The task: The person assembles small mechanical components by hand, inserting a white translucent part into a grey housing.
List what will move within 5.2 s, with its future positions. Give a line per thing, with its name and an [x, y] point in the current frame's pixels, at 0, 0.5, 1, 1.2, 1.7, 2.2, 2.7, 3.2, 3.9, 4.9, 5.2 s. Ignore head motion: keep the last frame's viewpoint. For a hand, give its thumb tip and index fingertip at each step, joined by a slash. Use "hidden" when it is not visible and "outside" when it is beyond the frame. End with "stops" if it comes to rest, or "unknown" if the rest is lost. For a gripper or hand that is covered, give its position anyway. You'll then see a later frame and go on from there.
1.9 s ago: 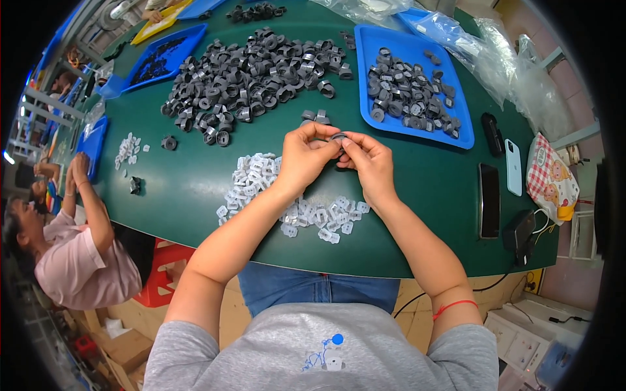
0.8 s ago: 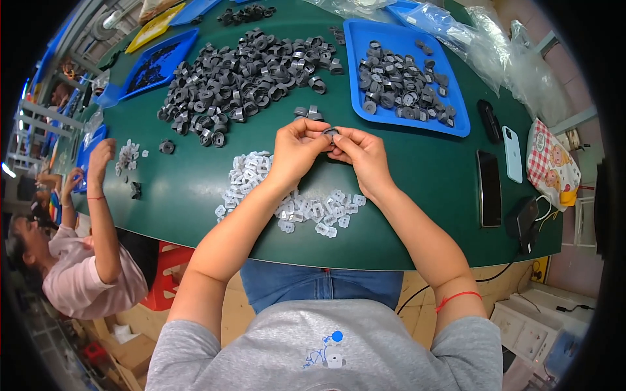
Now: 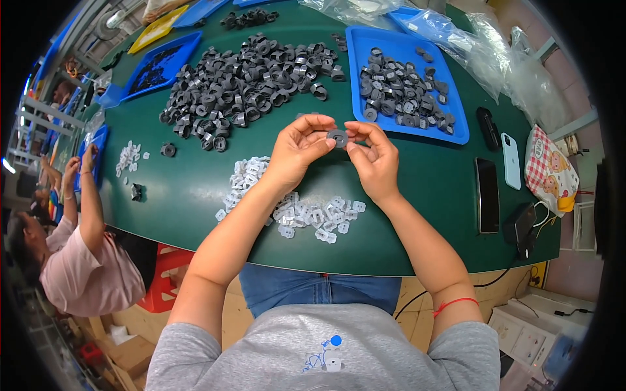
grey plastic housing: [337, 138] [387, 101] hidden hidden hidden hidden hidden hidden hidden hidden hidden
grey plastic housing: [315, 121] [315, 121] [306, 128] [294, 117] [315, 133] [333, 133] [331, 133] [331, 135] [335, 133] [340, 139] [338, 139]
white translucent insert: hidden hidden [337, 202] [337, 198] [345, 143] [348, 138] [351, 133] [348, 132] [343, 136] [341, 140] [339, 140]
left hand: [331, 143]/[330, 123] [308, 136]/[307, 111] [293, 130]/[295, 121] [292, 124]/[290, 118] [320, 139]/[322, 122] [329, 150]/[332, 143] [331, 145]/[331, 121] [333, 148]/[329, 126] [332, 143]/[331, 123] [334, 147]/[335, 127] [333, 146]/[336, 128]
right hand: [348, 145]/[349, 127] [399, 110]/[412, 101] [342, 205]/[335, 190] [344, 205]/[336, 192] [344, 147]/[340, 138] [346, 145]/[344, 134] [349, 142]/[347, 125] [357, 138]/[351, 133] [351, 142]/[348, 144] [347, 148]/[350, 147] [347, 146]/[347, 135]

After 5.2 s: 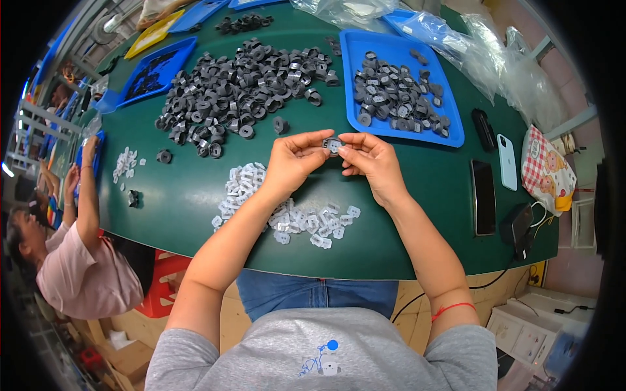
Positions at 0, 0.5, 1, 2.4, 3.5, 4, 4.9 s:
grey plastic housing: [281, 125] [281, 125] [281, 125] [281, 125] [287, 134] [284, 135] [329, 143]
white translucent insert: hidden hidden hidden hidden hidden [327, 182] [347, 145]
left hand: [327, 153]/[331, 134] [331, 158]/[335, 139] [331, 155]/[332, 143] [327, 159]/[327, 149] [290, 140]/[286, 128] [292, 136]/[280, 140] [325, 153]/[332, 142]
right hand: [342, 152]/[342, 141] [341, 152]/[339, 146] [340, 153]/[339, 148] [344, 159]/[349, 153] [332, 199]/[327, 190] [328, 192]/[322, 184] [348, 149]/[346, 142]

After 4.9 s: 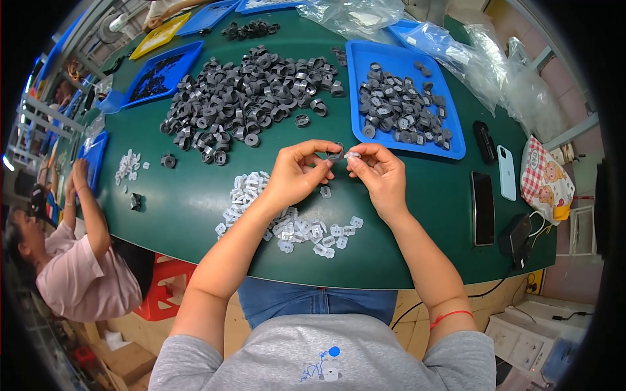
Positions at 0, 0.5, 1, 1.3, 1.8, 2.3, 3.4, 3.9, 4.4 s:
white translucent insert: [352, 155] [350, 153] [348, 153] [345, 151] [344, 152] [340, 157] [339, 157] hidden hidden
left hand: [330, 163]/[337, 152] [328, 157]/[327, 144] [330, 158]/[329, 134] [335, 161]/[333, 138] [333, 161]/[331, 137] [337, 166]/[335, 145] [333, 160]/[339, 142] [338, 165]/[346, 149] [347, 166]/[345, 153]

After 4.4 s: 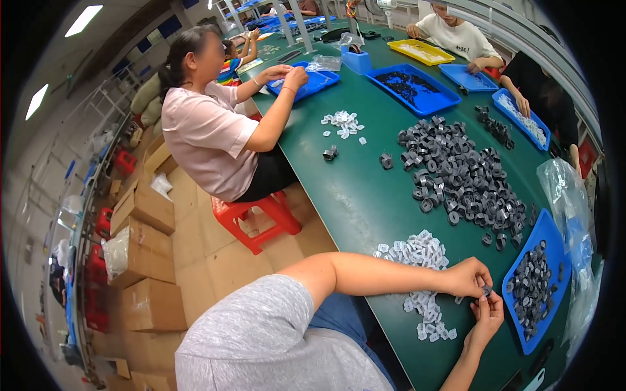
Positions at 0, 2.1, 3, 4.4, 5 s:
grey plastic housing: [486, 239] [486, 239] [486, 239] [475, 262] [477, 273]
white translucent insert: [459, 299] [459, 299] [459, 299] [459, 298] [481, 289]
left hand: [481, 295]/[487, 286] [481, 283]/[489, 279] [484, 285]/[493, 274] [467, 267]/[472, 262] [476, 282]/[485, 271]
right hand: [486, 293]/[486, 289] [482, 291]/[485, 283] [489, 298]/[498, 288] [456, 302]/[463, 293] [482, 293]/[483, 283]

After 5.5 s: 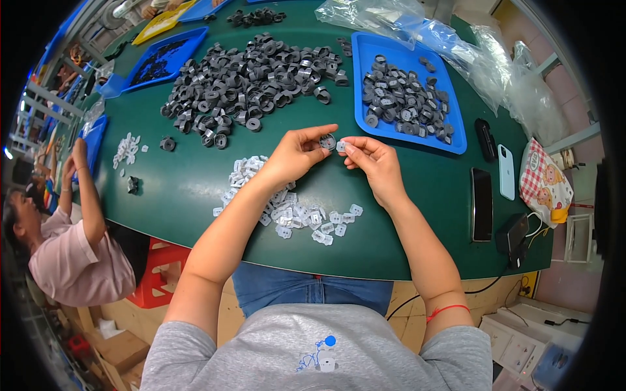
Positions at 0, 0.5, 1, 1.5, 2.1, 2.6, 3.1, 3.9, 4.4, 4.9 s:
grey plastic housing: [327, 143] [330, 142] [331, 144] [337, 150] stops
left hand: [327, 153]/[334, 130] [326, 151]/[335, 127] [324, 154]/[337, 132] [330, 157]/[343, 136] [334, 159]/[344, 139] [339, 158]/[341, 140] [335, 149]/[334, 138] stops

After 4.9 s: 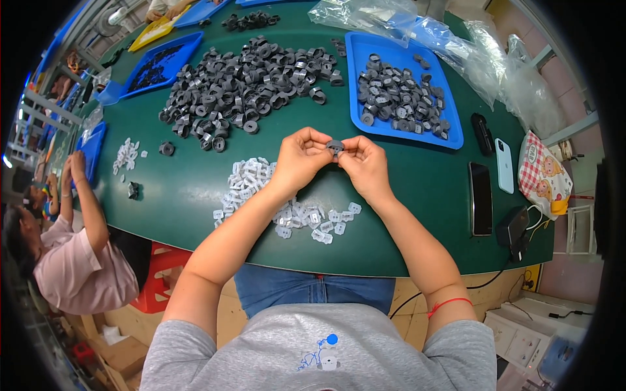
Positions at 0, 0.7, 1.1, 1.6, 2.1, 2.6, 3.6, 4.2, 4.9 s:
grey plastic housing: hidden hidden hidden [244, 113] [298, 137] [296, 127] [319, 133] [327, 138] [336, 145]
white translucent insert: hidden hidden hidden hidden hidden [309, 168] [349, 138] [337, 139] [337, 144]
pile of white translucent inserts: [285, 203] [285, 203] [285, 203] [285, 203] [274, 193] [287, 181] stops
left hand: [331, 152]/[330, 141] [333, 147]/[336, 136] [330, 146]/[338, 138] [252, 131]/[253, 118] [305, 143]/[300, 132] [310, 123]/[311, 111] [309, 128]/[322, 121] [319, 139]/[330, 126] [329, 150]/[340, 131]
right hand: [337, 153]/[336, 150] [342, 150]/[337, 135] [344, 149]/[340, 135] [361, 135]/[361, 114] [291, 254]/[271, 231] [311, 175]/[308, 162] [351, 139]/[344, 129] [347, 142]/[340, 144] [342, 147]/[342, 151]

